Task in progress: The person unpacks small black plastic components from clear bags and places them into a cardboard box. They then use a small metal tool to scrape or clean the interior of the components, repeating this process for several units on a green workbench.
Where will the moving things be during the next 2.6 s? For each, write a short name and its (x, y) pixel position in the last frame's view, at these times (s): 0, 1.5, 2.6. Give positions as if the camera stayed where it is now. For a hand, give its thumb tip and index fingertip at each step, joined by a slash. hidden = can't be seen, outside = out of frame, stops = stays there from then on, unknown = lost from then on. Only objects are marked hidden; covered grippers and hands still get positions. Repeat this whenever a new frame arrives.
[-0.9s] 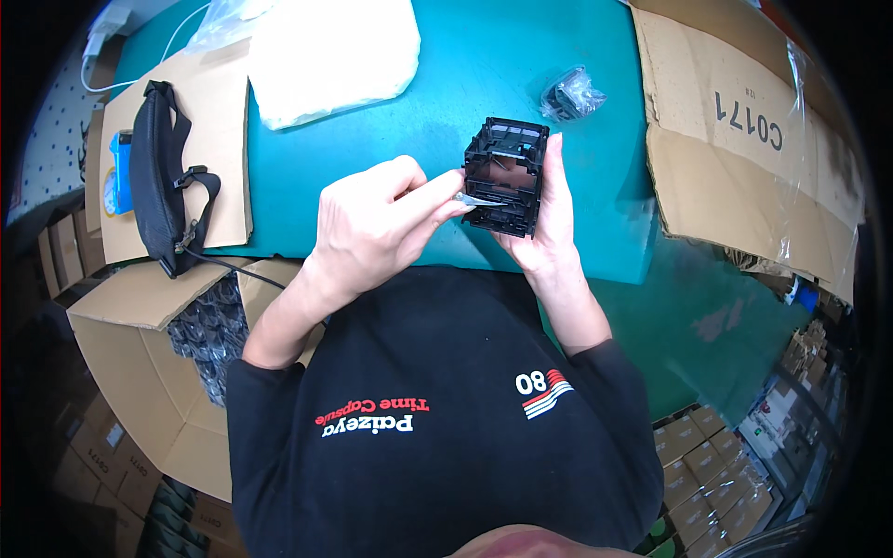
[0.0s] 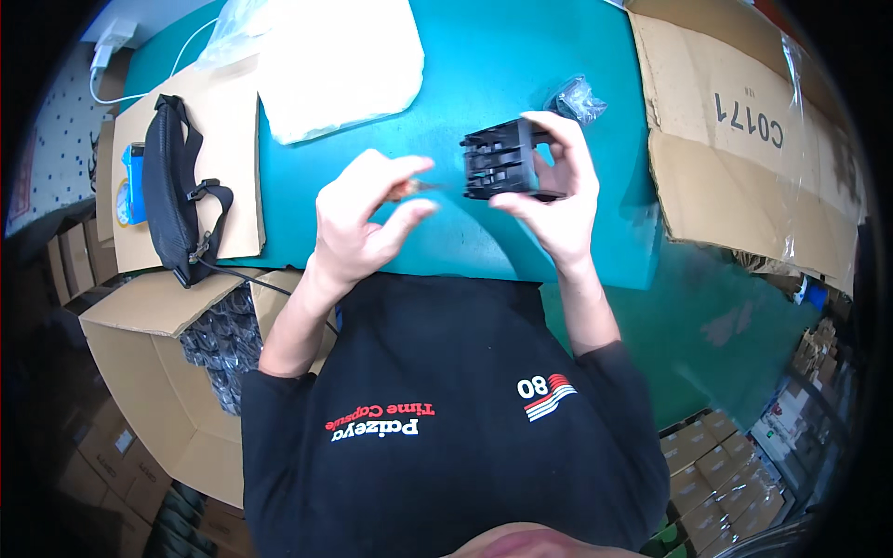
black plastic housing: (505, 159) (497, 234) (500, 160)
red-handled craft knife: (406, 187) (399, 259) (372, 188)
left hand: (442, 213)/(426, 157) (449, 259)/(456, 214) (382, 81)/(359, 55)
right hand: (480, 200)/(524, 113) (474, 286)/(511, 178) (504, 178)/(532, 134)

